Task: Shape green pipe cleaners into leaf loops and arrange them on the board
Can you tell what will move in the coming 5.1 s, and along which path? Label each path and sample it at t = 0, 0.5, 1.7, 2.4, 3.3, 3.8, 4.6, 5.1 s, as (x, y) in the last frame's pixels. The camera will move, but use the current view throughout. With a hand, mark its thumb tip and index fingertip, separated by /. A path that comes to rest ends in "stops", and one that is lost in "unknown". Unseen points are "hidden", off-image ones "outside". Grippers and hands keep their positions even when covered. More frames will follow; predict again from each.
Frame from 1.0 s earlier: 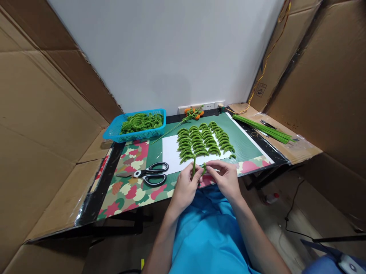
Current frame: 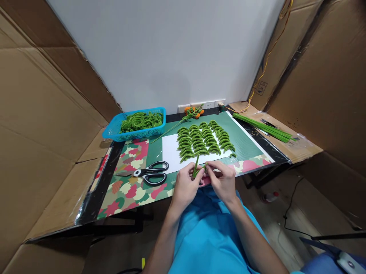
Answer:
right hand: (208, 167)/(204, 165) (208, 167)/(203, 165) (207, 167)/(203, 168) (202, 167)/(198, 171) (204, 167)/(204, 174) (206, 168)/(203, 169) (204, 169)/(203, 168) (203, 170)/(200, 171)

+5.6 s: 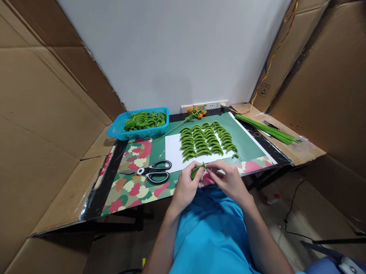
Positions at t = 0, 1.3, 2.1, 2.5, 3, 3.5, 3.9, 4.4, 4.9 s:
green pipe cleaner leaf loop: (196, 170) (193, 174) (190, 173) (189, 172) (192, 178) (187, 177) (188, 185) (189, 182) (191, 185)
left hand: (205, 167)/(205, 172) (205, 172)/(203, 179) (203, 174)/(199, 178) (201, 173)/(198, 178) (206, 175)/(209, 179) (200, 176)/(199, 186) (204, 183)/(206, 190) (204, 181)/(202, 194) (203, 182)/(208, 184)
right hand: (209, 169)/(205, 170) (212, 171)/(204, 173) (208, 174)/(204, 179) (206, 172)/(204, 174) (204, 168)/(209, 182) (206, 177)/(199, 172) (204, 179)/(210, 189) (206, 185)/(205, 182) (206, 177)/(212, 188)

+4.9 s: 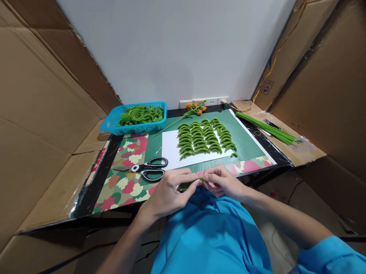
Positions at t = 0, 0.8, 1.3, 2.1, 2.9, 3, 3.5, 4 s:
green pipe cleaner leaf loop: (186, 185) (186, 184) (187, 187) (188, 190) (201, 174) stops
left hand: (199, 181)/(204, 184) (197, 180)/(204, 180) (201, 185)/(204, 189) (202, 187)/(205, 193) (207, 176)/(207, 186) (209, 177)/(210, 186) (213, 176)/(211, 187) (211, 176)/(210, 195)
right hand: (202, 177)/(209, 188) (205, 175)/(207, 183) (208, 183)/(211, 189) (210, 187)/(207, 190) (207, 163)/(209, 171) (207, 162)/(206, 169) (204, 164)/(202, 170) (202, 167)/(199, 167)

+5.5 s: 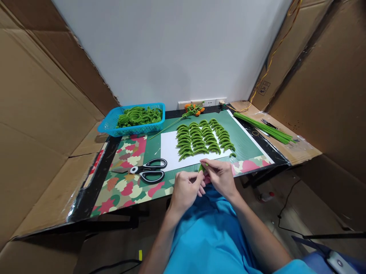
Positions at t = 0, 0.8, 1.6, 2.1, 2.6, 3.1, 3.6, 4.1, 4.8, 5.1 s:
green pipe cleaner leaf loop: (204, 167) (209, 166) (204, 169) (205, 168) (209, 165) (204, 164) (204, 162) (202, 159) (233, 149) (230, 148)
left hand: (205, 170)/(205, 187) (206, 172)/(206, 181) (203, 172)/(200, 186) (203, 169)/(199, 181) (205, 168)/(203, 181) (203, 167)/(200, 180) (202, 165)/(205, 169) (198, 164)/(197, 158) (200, 165)/(199, 161) (200, 167)/(200, 163)
right hand: (203, 164)/(197, 162) (205, 164)/(205, 159) (208, 166)/(204, 159) (211, 166)/(206, 159) (204, 165)/(202, 158) (209, 163)/(205, 154) (208, 164)/(204, 153) (206, 161)/(200, 155) (235, 145)/(232, 143) (234, 148)/(228, 144)

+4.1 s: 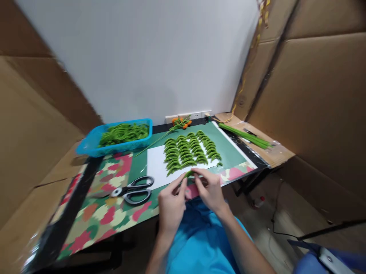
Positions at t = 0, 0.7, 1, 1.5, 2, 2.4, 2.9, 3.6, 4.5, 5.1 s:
green pipe cleaner leaf loop: (190, 174) (219, 160) (217, 160) stops
left hand: (187, 180)/(185, 173) (189, 180)/(188, 175) (189, 182)/(189, 178) (190, 182)/(191, 181) (190, 183)/(192, 184) (190, 182)/(191, 183) (189, 180)/(186, 175) (190, 182)/(183, 175) (190, 186)/(191, 188) (191, 184)/(191, 185)
right hand: (195, 175)/(188, 169) (221, 156)/(218, 154) (221, 159)/(215, 156) (219, 162)/(213, 159) (219, 158)/(215, 158) (219, 160)/(215, 157) (217, 162)/(214, 155) (225, 155)/(238, 166) (237, 134)/(233, 132) (238, 135)/(237, 135)

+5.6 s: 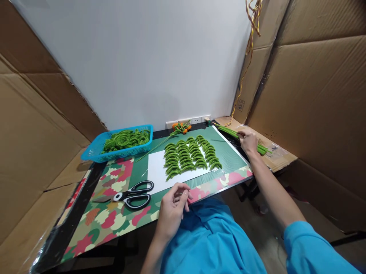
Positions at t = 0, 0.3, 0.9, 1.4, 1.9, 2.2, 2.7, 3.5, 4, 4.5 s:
long green pipe cleaner: (242, 135) (240, 127) (235, 131) (239, 128) (238, 140) (210, 185) (180, 191) (184, 181) (180, 196) (178, 190)
left hand: (190, 188)/(189, 189) (189, 189)/(188, 190) (189, 190)/(190, 190) (190, 192)/(191, 191) (188, 191)/(191, 189) (180, 192)/(192, 186) (175, 186)/(178, 188) (167, 185)/(166, 181) (147, 192)/(167, 203) (179, 187)/(183, 196)
right hand: (238, 133)/(237, 132) (240, 127)/(237, 126) (233, 131)/(232, 126) (233, 133)/(224, 127) (237, 137)/(240, 150) (213, 191)/(228, 206) (201, 203)/(193, 194) (220, 181)/(209, 181) (210, 177)/(206, 182) (198, 184)/(193, 182)

